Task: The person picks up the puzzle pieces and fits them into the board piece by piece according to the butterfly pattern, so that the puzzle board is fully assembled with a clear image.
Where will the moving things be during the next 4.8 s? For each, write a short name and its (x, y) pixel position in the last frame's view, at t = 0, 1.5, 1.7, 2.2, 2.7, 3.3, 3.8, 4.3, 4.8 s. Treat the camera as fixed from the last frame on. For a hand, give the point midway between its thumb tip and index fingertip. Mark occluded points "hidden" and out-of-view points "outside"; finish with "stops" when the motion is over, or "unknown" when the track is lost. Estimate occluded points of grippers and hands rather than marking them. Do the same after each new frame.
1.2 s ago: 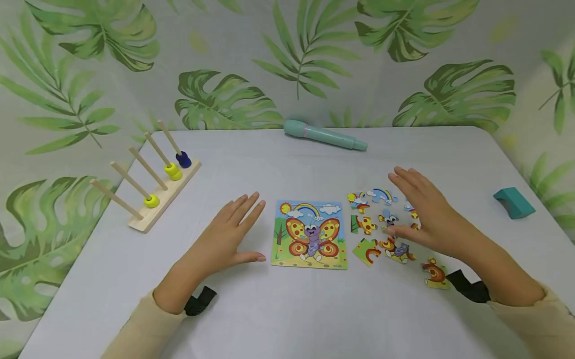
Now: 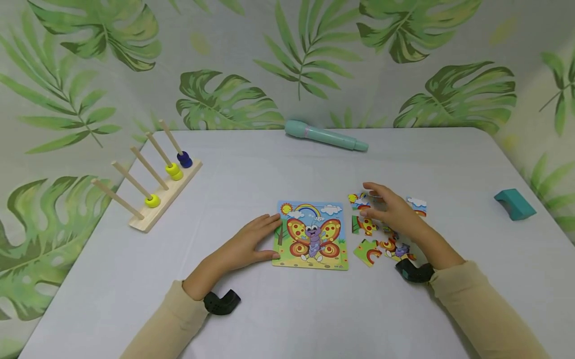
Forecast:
sun corner puzzle piece: (358, 201) (353, 197) (330, 198) (293, 212) (291, 211) stops
right hand: (365, 197) (350, 198) (329, 201) (294, 213) (293, 217) (293, 215) (292, 215) (324, 194) (390, 175)

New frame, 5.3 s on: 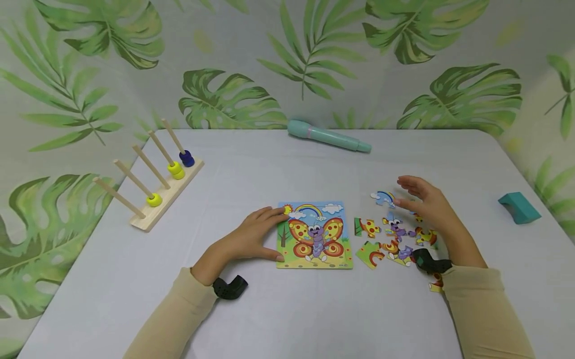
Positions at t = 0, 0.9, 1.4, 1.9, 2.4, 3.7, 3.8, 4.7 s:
rainbow puzzle piece: (384, 198) (384, 198) (389, 193) (368, 184) (311, 214) stops
right hand: (398, 188) (393, 199) (396, 195) (373, 188) (321, 214) (316, 213) (317, 213) (324, 203)

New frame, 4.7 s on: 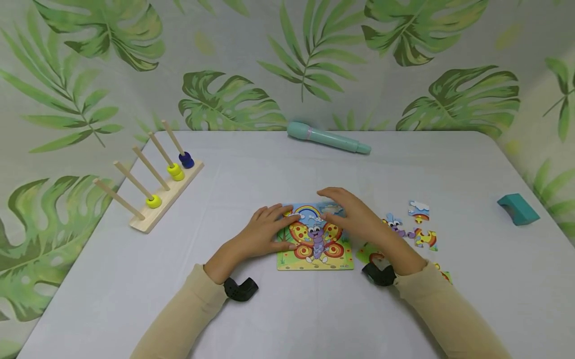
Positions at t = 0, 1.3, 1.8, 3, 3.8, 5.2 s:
cloud corner puzzle piece: (419, 210) (419, 210) (420, 210) (370, 200) (331, 216) (333, 214)
right hand: (324, 204) (423, 206) (420, 209) (372, 204) (330, 218) (330, 216)

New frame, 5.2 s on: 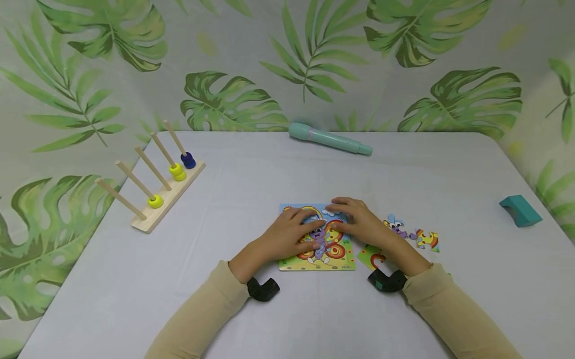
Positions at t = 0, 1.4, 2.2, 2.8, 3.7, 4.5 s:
tree and wing puzzle piece: (368, 230) (368, 230) (368, 229) (368, 229) (323, 230) (297, 232)
left hand: (326, 233) (292, 240) unknown
right hand: (331, 217) (361, 208) (370, 227) (371, 230) (325, 232) (300, 234)

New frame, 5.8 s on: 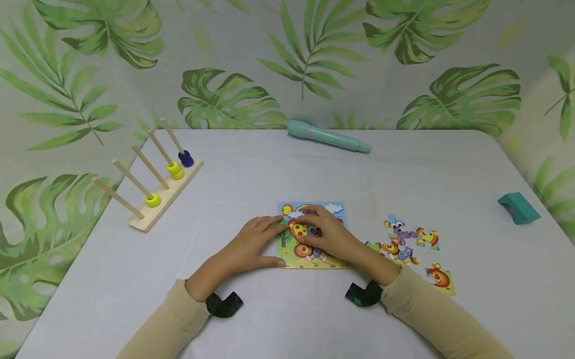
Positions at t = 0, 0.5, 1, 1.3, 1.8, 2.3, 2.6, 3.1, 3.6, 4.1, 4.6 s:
butterfly face puzzle piece: (397, 228) (397, 228) (397, 228) (397, 228) (397, 228) (397, 228) (398, 229) (399, 228) (400, 224) (352, 227) (318, 235)
right hand: (300, 230) (301, 228) (310, 218) (349, 211) (394, 216) (402, 224) (402, 227) (400, 226) (403, 221) (354, 223) (321, 229)

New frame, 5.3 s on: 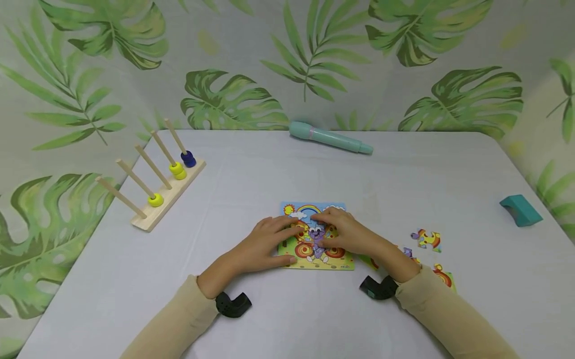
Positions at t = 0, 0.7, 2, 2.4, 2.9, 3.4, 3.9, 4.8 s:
yellow spotted wing puzzle piece: (429, 239) (429, 239) (429, 239) (429, 239) (429, 239) (429, 239) (428, 238) (402, 228)
left hand: (304, 243) (310, 249) (308, 253) stops
right hand: (317, 229) (317, 228) (339, 219) (399, 215) (421, 220) (423, 231) (421, 237) (395, 230)

